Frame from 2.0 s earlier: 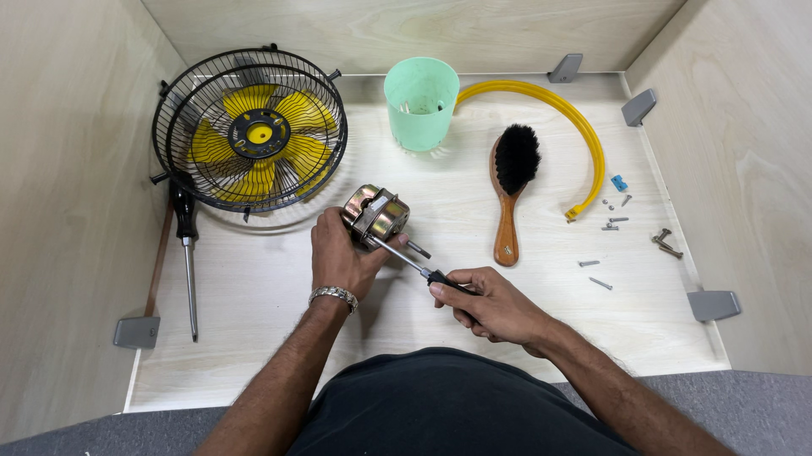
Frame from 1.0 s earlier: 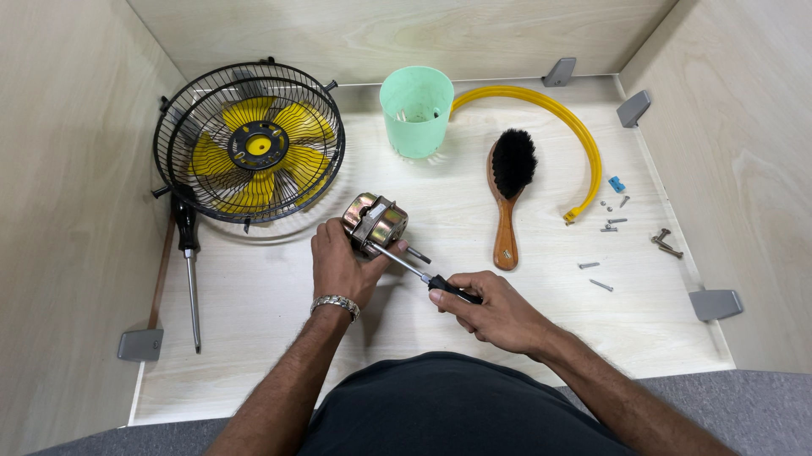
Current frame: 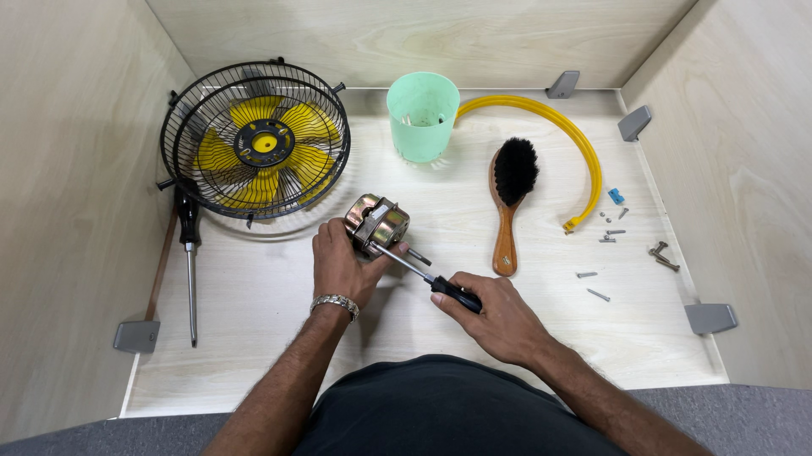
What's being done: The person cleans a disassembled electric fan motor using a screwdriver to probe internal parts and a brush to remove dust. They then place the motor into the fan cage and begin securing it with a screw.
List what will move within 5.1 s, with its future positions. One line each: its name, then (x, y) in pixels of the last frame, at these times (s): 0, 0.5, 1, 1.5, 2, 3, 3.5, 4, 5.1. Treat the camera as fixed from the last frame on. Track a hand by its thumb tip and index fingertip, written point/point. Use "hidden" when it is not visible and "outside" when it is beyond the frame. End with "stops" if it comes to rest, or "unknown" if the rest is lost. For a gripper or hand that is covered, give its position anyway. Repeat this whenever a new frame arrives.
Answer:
metal fan motor: (377, 224) (376, 225) (377, 225) (377, 228) (377, 228) (379, 230) (378, 230) (376, 235) (392, 241)
shorter black-handled screwdriver: (431, 280) (428, 280) (430, 280) (429, 282) (429, 284) (425, 297) (426, 290) (473, 235) (468, 214)
left hand: (410, 248)/(356, 235) (410, 250)/(355, 234) (408, 249)/(355, 234) (409, 253)/(355, 234) (410, 254)/(355, 235) (411, 265)/(354, 234) (409, 264)/(358, 238) (382, 216)/(363, 258) (347, 180)/(381, 188)
right hand: (437, 301)/(448, 315) (433, 299)/(447, 316) (435, 299)/(446, 314) (434, 303)/(446, 318) (434, 304)/(446, 320) (431, 296)/(431, 333) (440, 283)/(442, 318) (473, 270)/(488, 255) (452, 217)/(420, 248)

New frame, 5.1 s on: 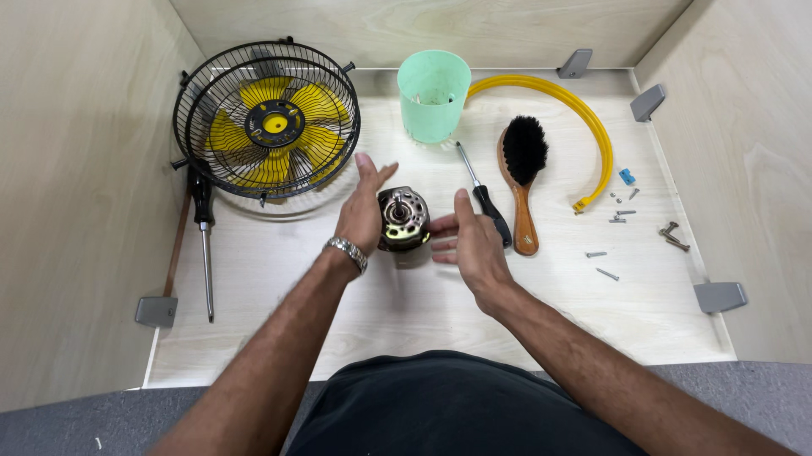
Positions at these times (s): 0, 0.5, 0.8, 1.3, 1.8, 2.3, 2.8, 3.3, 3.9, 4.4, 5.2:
metal fan motor: (403, 219) (403, 219) (404, 217) (414, 217) (409, 223) (417, 222) (417, 222) (404, 195) (383, 213) (384, 214) (389, 223)
wooden brush with black bristles: (523, 179) (523, 179) (523, 179) (523, 179) (523, 179) (530, 168) (539, 162) (495, 193) (451, 223) (400, 183) (403, 192)
left hand: (360, 157)/(394, 167) (346, 205)/(365, 210) (356, 194)/(374, 195) (371, 172)/(401, 188) (365, 226)/(381, 256) (426, 236)/(382, 196) (426, 214)/(412, 208) (379, 179)/(372, 186) (370, 248)/(356, 203) (400, 246)/(362, 222) (408, 242)/(364, 227)
right hand: (466, 196)/(433, 228) (458, 192)/(451, 192) (442, 210)/(436, 207) (427, 232)/(425, 232) (478, 177)/(473, 183) (519, 203)/(521, 191) (530, 192)/(535, 207) (506, 201)/(495, 230) (470, 242)/(468, 269) (412, 197)/(433, 219) (406, 208)/(425, 239)

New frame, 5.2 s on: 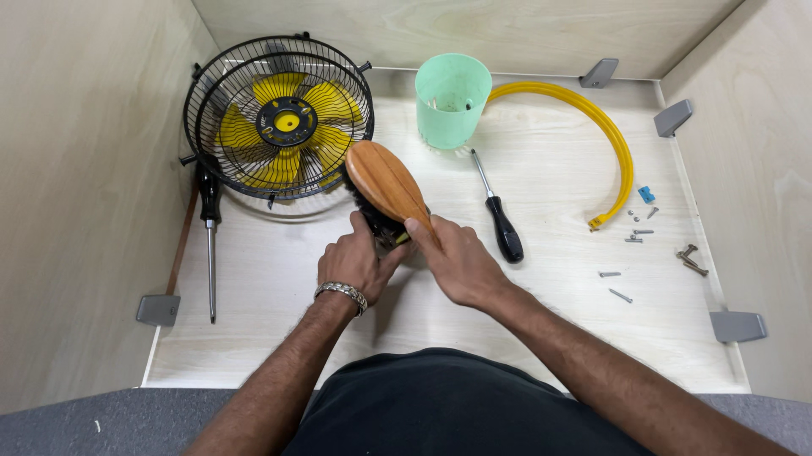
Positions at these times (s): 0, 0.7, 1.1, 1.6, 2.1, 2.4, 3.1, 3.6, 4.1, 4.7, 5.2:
metal fan motor: (388, 229) (385, 230) (392, 232) (397, 216) (400, 237) (395, 219) (369, 217) (363, 218) (382, 215) (375, 215) (373, 229)
wooden brush with black bristles: (402, 203) (425, 217) (416, 209) (483, 239) (410, 202) (466, 231) (437, 225) (433, 218) (470, 230) (448, 229) (394, 184)
left hand: (407, 250)/(363, 233) (405, 237)/(380, 249) (408, 235)/(389, 256) (380, 219)/(387, 256) (383, 226)/(395, 263) (367, 220)/(382, 250) (348, 234)/(355, 252) (339, 242)/(362, 256) (392, 260)/(366, 186) (395, 249)/(369, 194) (392, 250)/(352, 206)
right hand: (405, 219)/(424, 249) (439, 240)/(467, 254) (433, 233)/(462, 246) (500, 268)/(517, 295) (429, 226)/(448, 247) (484, 255)/(490, 289) (453, 252)/(459, 259) (451, 239)/(460, 278) (488, 247)/(492, 290) (472, 259)/(467, 286) (412, 210)/(422, 219)

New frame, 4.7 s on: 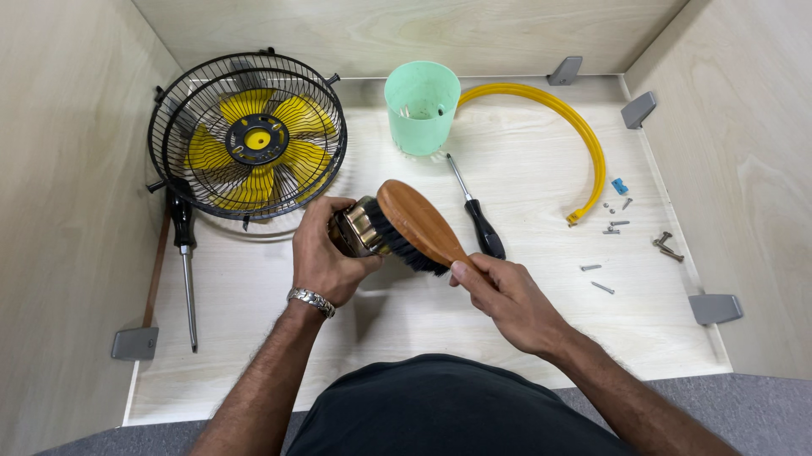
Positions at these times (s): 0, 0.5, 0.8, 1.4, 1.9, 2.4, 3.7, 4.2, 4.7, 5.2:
metal fan motor: (359, 228) (357, 242) (325, 229) (349, 237) (364, 243) (361, 243) (359, 229) (366, 213) (375, 233) (387, 218)
wooden brush with black bristles: (431, 238) (375, 198) (394, 221) (409, 209) (455, 243) (436, 245) (443, 256) (407, 246) (445, 257) (408, 251)
left hand: (381, 260)/(351, 207) (378, 262)/(334, 220) (361, 247)/(304, 212) (356, 234)/(317, 233) (337, 224)/(382, 253) (321, 237)/(329, 270) (380, 260)/(332, 209) (378, 264)/(343, 203) (372, 279)/(342, 222) (392, 269)/(367, 212)
right hand: (458, 266)/(455, 293) (394, 221)/(405, 229) (421, 245)/(424, 248) (432, 223)/(425, 252) (475, 262)/(466, 285) (455, 271)/(455, 276) (468, 285)/(471, 265) (446, 264)/(438, 235) (483, 274)/(486, 254) (444, 265)/(450, 247)

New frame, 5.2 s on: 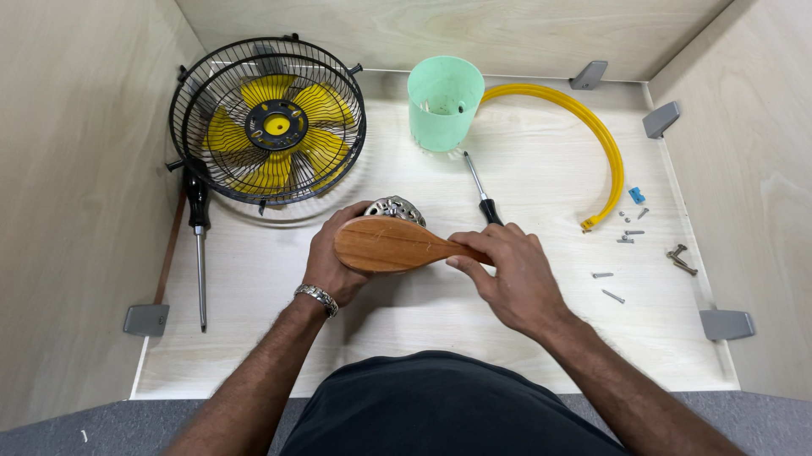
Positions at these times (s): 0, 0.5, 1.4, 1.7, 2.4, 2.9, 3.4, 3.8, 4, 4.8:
metal fan motor: (393, 213) (384, 224) (392, 210) (384, 230) (404, 251) (399, 239) (394, 258) (398, 252) (411, 223) (417, 226)
wooden brush with black bristles: (412, 247) (456, 252) (412, 248) (466, 245) (453, 242) (475, 257) (451, 253) (441, 245) (435, 257) (410, 254)
left hand: (396, 264)/(373, 206) (406, 269)/(362, 220) (399, 264)/(369, 207) (407, 269)/(371, 213) (411, 288)/(389, 223) (421, 282)/(385, 227) (417, 283)/(396, 219) (423, 279)/(393, 220) (423, 272)/(390, 219) (417, 275)/(382, 217)
right hand: (449, 263)/(455, 245) (491, 275)/(495, 260) (452, 271)/(467, 262) (511, 270)/(502, 287) (491, 261)/(483, 302) (519, 296)/(518, 314) (487, 298)/(497, 284) (476, 294)/(488, 277) (466, 300)/(478, 278) (437, 295)/(461, 326)

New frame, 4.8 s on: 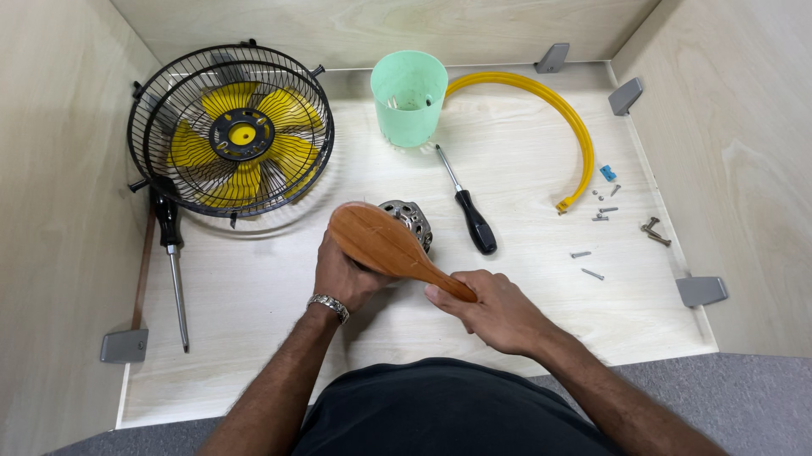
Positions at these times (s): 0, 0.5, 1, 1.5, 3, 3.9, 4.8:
metal fan motor: (405, 225) (395, 232) (395, 237) (389, 242) (386, 234) (386, 239) (379, 228)
wooden brush with black bristles: (400, 255) (477, 245) (453, 224) (422, 211) (437, 235) (425, 226) (432, 230)
left hand: (409, 275)/(368, 219) (407, 276)/(368, 210) (393, 270)/(372, 211) (372, 268)/(357, 220) (414, 251)/(373, 200) (391, 282)/(357, 237) (414, 260)/(360, 224)
right hand: (430, 293)/(457, 322) (504, 285)/(513, 313) (481, 265)/(490, 286) (455, 243)/(471, 258) (475, 262)/(461, 274) (456, 252)/(458, 272) (463, 259)/(467, 267)

